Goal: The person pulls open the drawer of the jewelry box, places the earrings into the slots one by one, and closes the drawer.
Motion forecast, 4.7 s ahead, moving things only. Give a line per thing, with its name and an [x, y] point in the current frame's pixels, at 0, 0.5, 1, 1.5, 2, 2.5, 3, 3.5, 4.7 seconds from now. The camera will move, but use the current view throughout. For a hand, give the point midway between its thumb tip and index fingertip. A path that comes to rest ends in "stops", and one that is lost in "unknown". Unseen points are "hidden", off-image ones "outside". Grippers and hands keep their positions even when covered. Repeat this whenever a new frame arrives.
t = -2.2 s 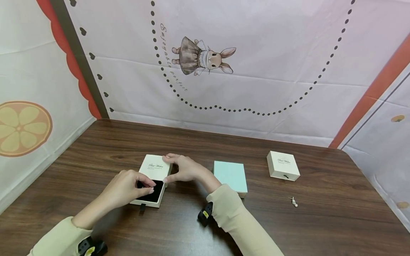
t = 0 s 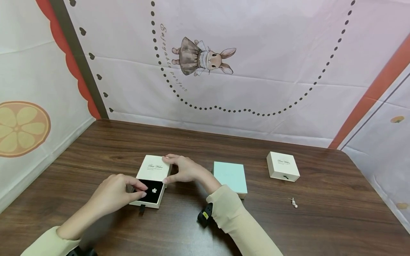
left hand: [144, 193] [136, 195] [128, 199] [126, 203] [126, 201] [127, 199] [127, 196] [128, 192] [132, 185]

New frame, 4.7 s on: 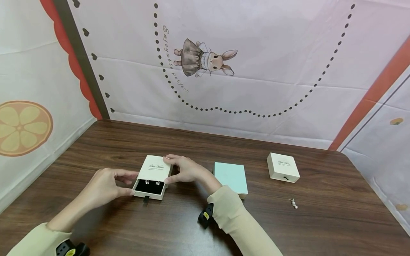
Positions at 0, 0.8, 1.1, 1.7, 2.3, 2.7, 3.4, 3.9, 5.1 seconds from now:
left hand: [133, 184] [135, 179] [137, 177] [139, 174] [139, 175] [152, 172] [187, 174] [213, 176] [266, 172]

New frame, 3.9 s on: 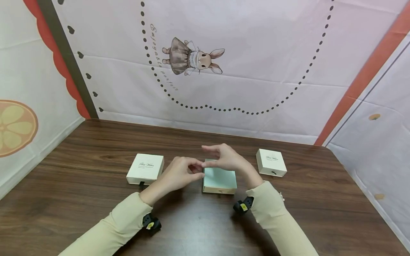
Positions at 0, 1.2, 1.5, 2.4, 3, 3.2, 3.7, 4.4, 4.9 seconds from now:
left hand: [202, 172] [254, 167] [260, 165] [268, 162] [268, 165] [267, 164] [266, 162] stops
right hand: [200, 156] [251, 156] [263, 161] [272, 178] [271, 179] [273, 181] [276, 185] [276, 191] [278, 195]

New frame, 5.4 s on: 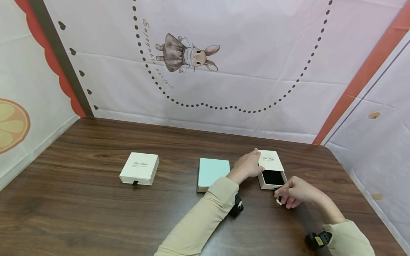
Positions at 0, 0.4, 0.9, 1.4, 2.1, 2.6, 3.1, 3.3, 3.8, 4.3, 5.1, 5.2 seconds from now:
small white and silver earring: [278, 201] [278, 201] [279, 206] [280, 200] [280, 193] [281, 183] [280, 180] [280, 179] [280, 178] [278, 177] stops
right hand: [274, 198] [275, 200] [277, 207] [277, 208] [280, 194] [278, 184] [277, 182] [277, 180] [276, 180] stops

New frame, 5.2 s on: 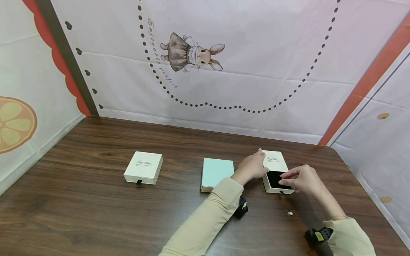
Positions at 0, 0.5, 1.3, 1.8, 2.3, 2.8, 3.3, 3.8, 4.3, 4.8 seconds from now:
right hand: [278, 181] [277, 184] [279, 185] [287, 183] [291, 189] [288, 201] [283, 204] [280, 205] [283, 210] [290, 215]

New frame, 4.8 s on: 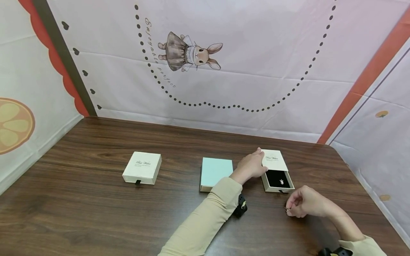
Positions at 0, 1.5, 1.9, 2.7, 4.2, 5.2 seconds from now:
small white and silver earring: [288, 209] [284, 195] [281, 188] [275, 179] [271, 181] [272, 178]
right hand: [288, 213] [282, 196] [279, 189] [271, 179] [268, 182] [270, 178]

